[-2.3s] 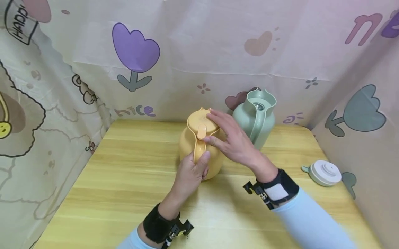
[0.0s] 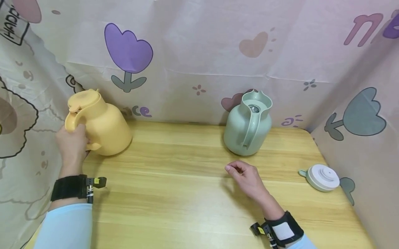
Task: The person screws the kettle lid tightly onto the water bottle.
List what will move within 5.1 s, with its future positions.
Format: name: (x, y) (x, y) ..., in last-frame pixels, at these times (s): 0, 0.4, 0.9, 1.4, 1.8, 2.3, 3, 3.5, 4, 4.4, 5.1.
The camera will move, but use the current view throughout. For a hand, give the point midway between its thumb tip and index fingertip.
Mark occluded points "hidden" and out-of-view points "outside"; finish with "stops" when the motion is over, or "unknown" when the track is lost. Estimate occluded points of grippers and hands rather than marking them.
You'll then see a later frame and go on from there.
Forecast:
green thermos kettle: (248, 125) (248, 125) (248, 125) (248, 125) (245, 127) (224, 135) (204, 139) (203, 142) (200, 143) (200, 143) (197, 144)
green and white kettle lid: (322, 178) (322, 178) (322, 178) (322, 178) (322, 178) (322, 178) (322, 178) (322, 178) (320, 175) (319, 173) (257, 154)
left hand: (79, 125) (72, 126) (99, 133) (170, 134) (192, 142) (208, 145) (213, 152) (205, 157) (197, 157) (194, 156) (177, 151)
right hand: (230, 170) (235, 166) (262, 148) (253, 136) (244, 140) (220, 155) (213, 164) (261, 148) (309, 155) (322, 168) (261, 152)

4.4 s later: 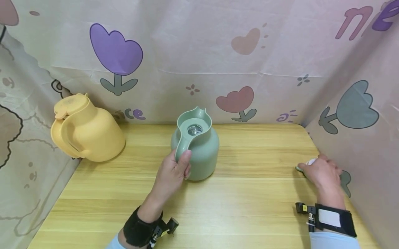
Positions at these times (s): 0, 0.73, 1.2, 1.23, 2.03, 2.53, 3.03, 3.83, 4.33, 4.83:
green and white kettle lid: (315, 168) (254, 153) (243, 151) (243, 151) (244, 150) (246, 135) (203, 98) (183, 123) stops
left hand: (191, 159) (173, 154) stops
right hand: (318, 163) (258, 150) (253, 151) (253, 152) (253, 151) (254, 130) (213, 92) (186, 123) stops

